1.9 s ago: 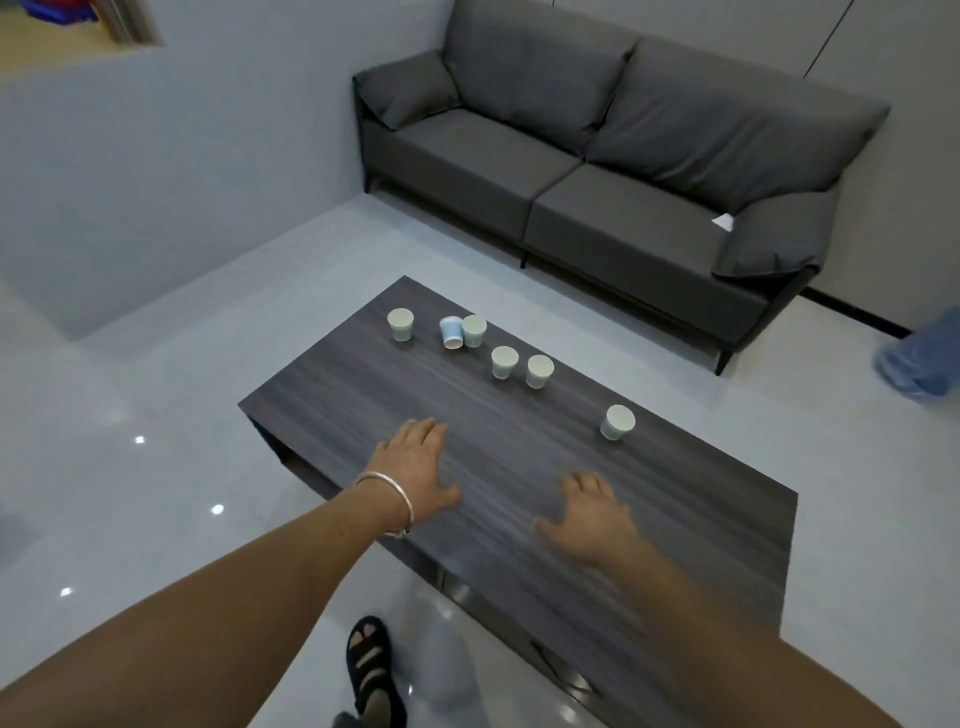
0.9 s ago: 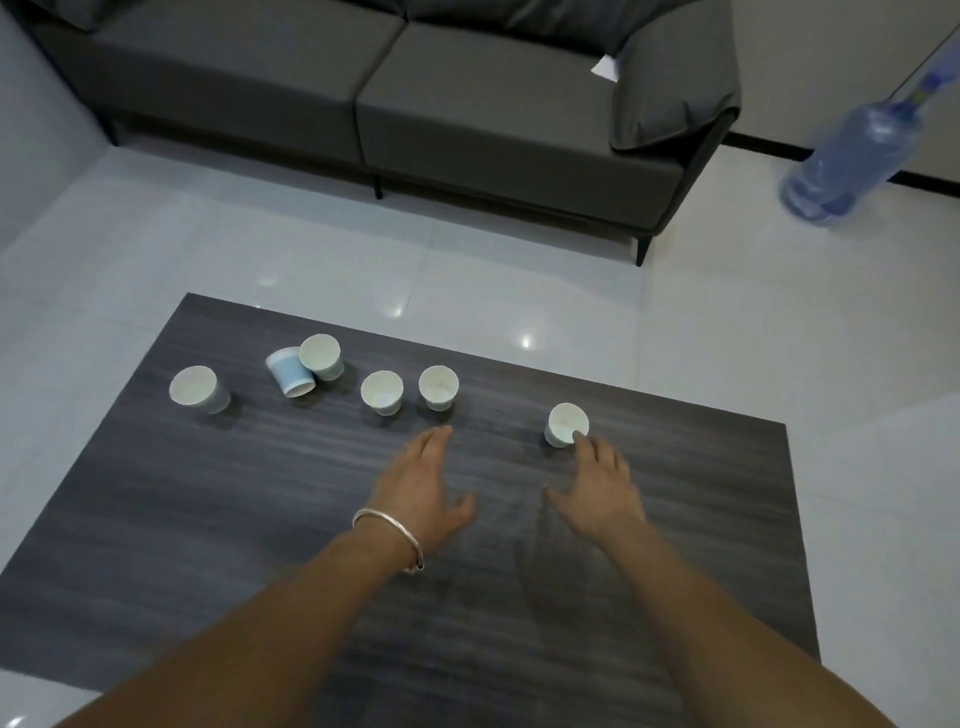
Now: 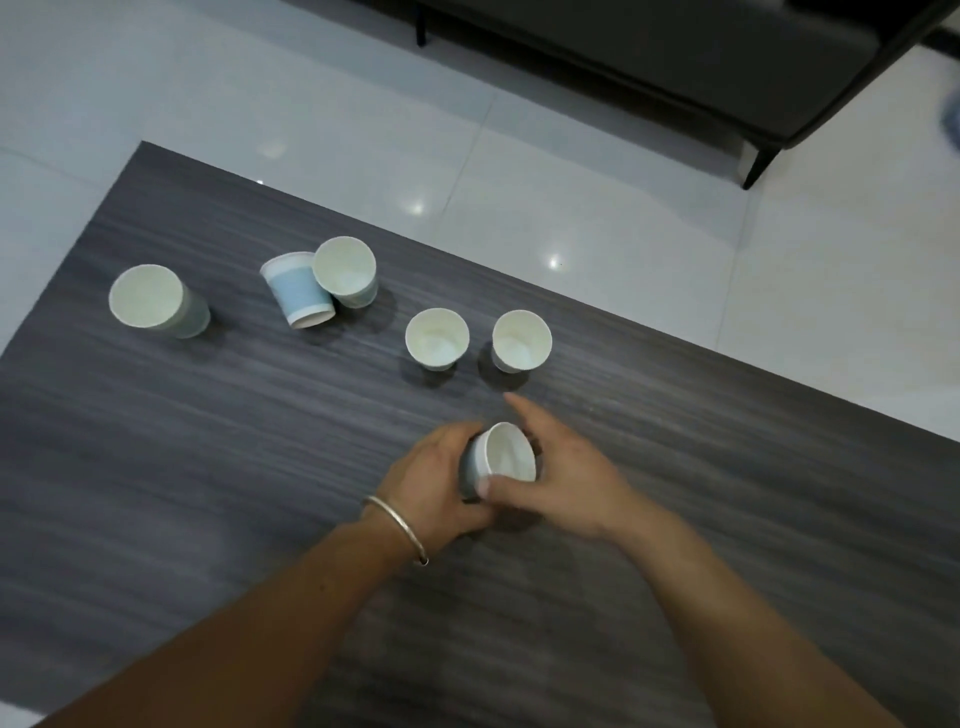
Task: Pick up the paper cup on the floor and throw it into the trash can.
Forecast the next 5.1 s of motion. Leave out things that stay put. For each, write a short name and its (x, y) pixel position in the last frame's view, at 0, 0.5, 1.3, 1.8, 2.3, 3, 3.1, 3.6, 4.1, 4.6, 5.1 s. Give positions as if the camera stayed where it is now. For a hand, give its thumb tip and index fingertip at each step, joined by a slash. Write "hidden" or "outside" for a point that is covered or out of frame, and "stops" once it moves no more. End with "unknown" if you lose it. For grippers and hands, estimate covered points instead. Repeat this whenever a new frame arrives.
blue and white paper cup: (499, 458) (358, 449) outside hidden hidden hidden hidden hidden hidden outside outside
blue and white paper cup: (521, 342) (496, 393) outside hidden hidden hidden hidden hidden hidden outside outside
left hand: (503, 502)/(488, 425) (361, 483)/(346, 421) outside unknown
right hand: (482, 480)/(507, 389) (480, 411)/(509, 360) outside unknown

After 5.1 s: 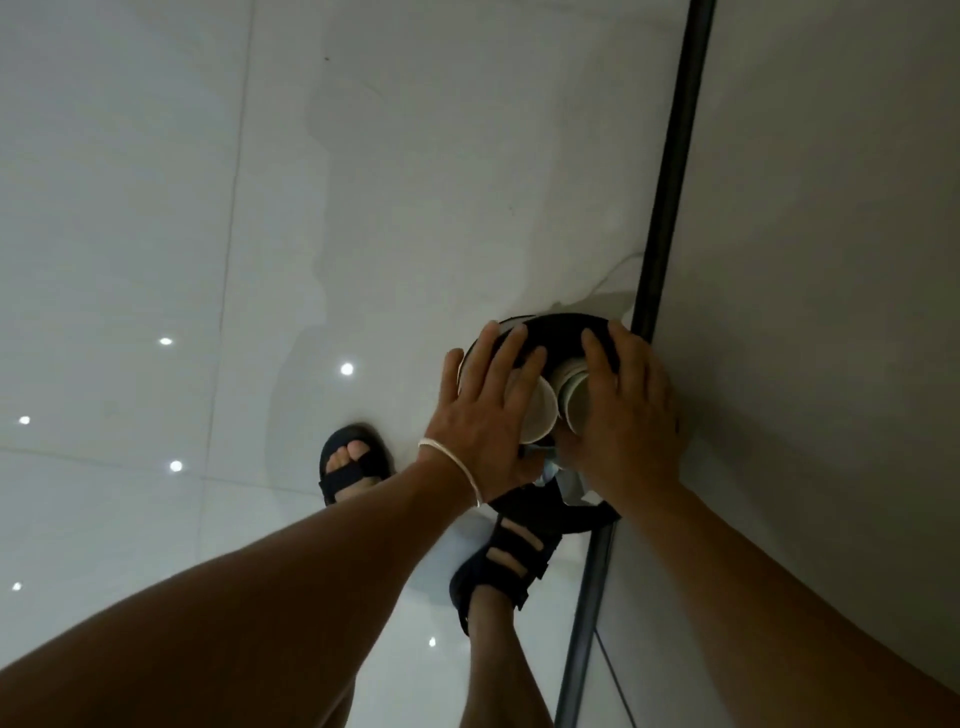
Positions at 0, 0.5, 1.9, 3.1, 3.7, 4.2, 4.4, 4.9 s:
blue and white paper cup: (537, 410) (501, 408) hidden hidden hidden hidden hidden hidden
left hand: (545, 456)/(532, 351) (500, 458)/(478, 292) unknown
right hand: (548, 431)/(595, 340) (532, 447)/(590, 283) unknown

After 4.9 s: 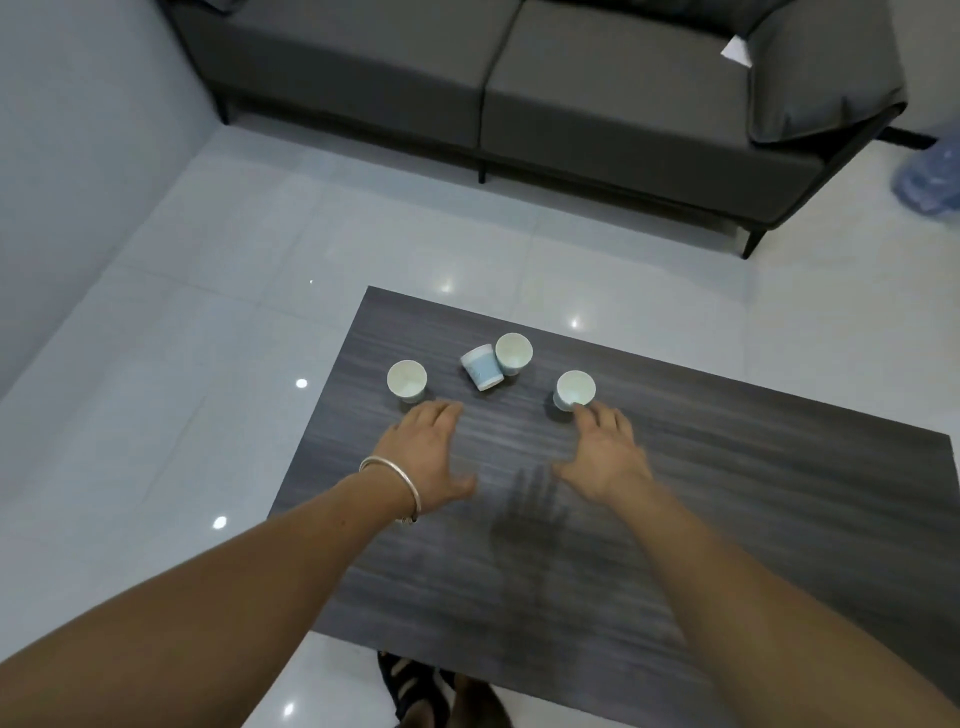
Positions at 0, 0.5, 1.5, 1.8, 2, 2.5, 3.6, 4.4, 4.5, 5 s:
blue and white paper cup: (573, 390) (564, 393) (324, 452) (317, 438) (347, 418) (719, 655) hidden hidden hidden hidden
blue and white paper cup: (406, 381) (406, 381) (398, 386) (406, 414) (414, 406) outside hidden hidden hidden hidden
left hand: (478, 470)/(459, 393) (515, 438)/(498, 382) (334, 471)/(317, 434) (328, 459)/(304, 399) (352, 440)/(342, 389) (696, 701)/(741, 602) unknown
right hand: (550, 462)/(578, 399) (557, 406)/(571, 369) (391, 407)/(388, 355) (398, 427)/(407, 393) (402, 418)/(419, 378) outside/(840, 727) unknown

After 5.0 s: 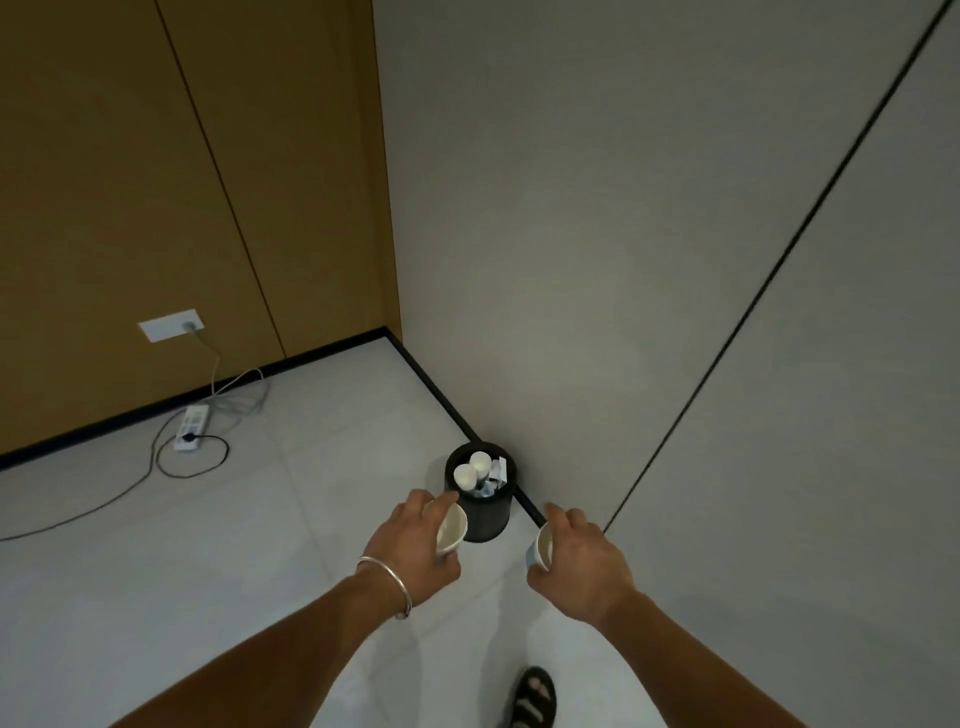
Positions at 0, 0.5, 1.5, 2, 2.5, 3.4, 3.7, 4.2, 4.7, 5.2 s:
blue and white paper cup: (450, 530) (451, 387) (470, 474) (469, 481) (469, 481) (469, 481) (469, 481) hidden hidden hidden
blue and white paper cup: (540, 549) (517, 386) (476, 463) (479, 469) (479, 469) (479, 469) (479, 469) hidden hidden hidden
left hand: (460, 553)/(455, 488) (462, 399)/(448, 367) (478, 482)/(464, 465) (480, 484)/(462, 467) (478, 471)/(454, 460) (367, 391)/(314, 387) (321, 470)/(240, 486) unknown
right hand: (526, 563)/(544, 499) (511, 395)/(514, 360) (469, 473)/(471, 452) (475, 484)/(467, 451) (481, 478)/(465, 442) (392, 385)/(373, 360) (350, 439)/(310, 410) outside unknown

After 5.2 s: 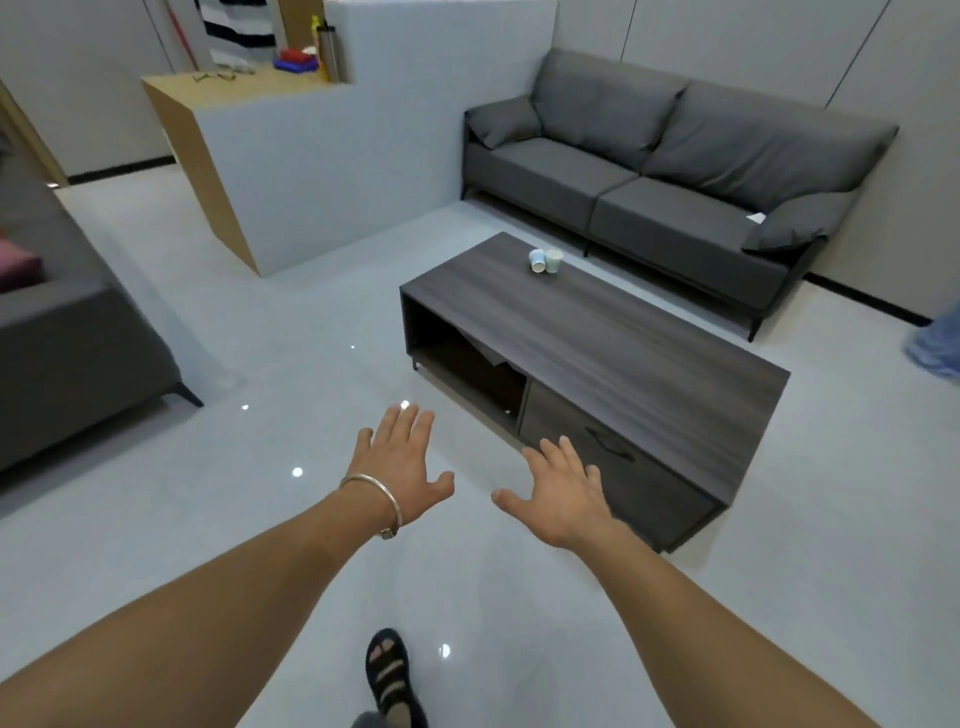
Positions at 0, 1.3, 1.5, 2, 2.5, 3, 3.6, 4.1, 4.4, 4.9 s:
blue and white paper cup: (537, 261) (537, 261) (537, 261) (537, 261) (537, 261) (533, 266) (508, 240) (500, 238) (511, 191) (529, 174)
blue and white paper cup: (554, 261) (554, 261) (554, 261) (554, 261) (554, 261) (554, 261) (554, 261) (529, 258) (531, 206) (535, 190)
left hand: (450, 468)/(428, 405) (426, 217)/(420, 194) (440, 203)/(438, 183) (478, 208)/(479, 192) (507, 228)/(502, 217) (504, 248)/(497, 242) (510, 240)/(508, 238) (500, 241)/(502, 234) (509, 199)/(513, 186) (519, 181)/(540, 167)
right hand: (496, 488)/(526, 443) (457, 240)/(477, 232) (468, 234)/(490, 230) (500, 236)/(521, 239) (524, 239)/(539, 240) (528, 260)/(540, 263) (522, 221)/(533, 229) (523, 260)/(535, 255) (525, 210)/(539, 201) (525, 190)/(553, 183)

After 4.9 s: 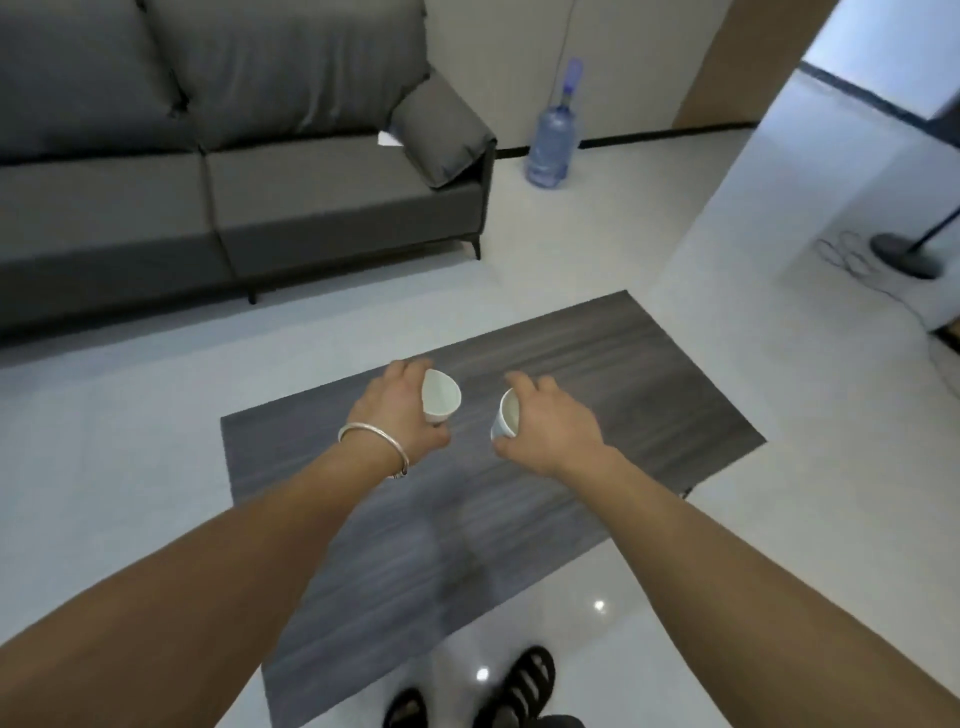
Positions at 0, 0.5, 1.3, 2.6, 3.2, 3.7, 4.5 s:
blue and white paper cup: (439, 396) outside outside outside outside outside outside
blue and white paper cup: (506, 417) outside outside outside outside outside outside
left hand: (446, 426)/(428, 361) outside outside outside outside outside outside
right hand: (495, 436)/(507, 376) outside outside outside outside outside outside

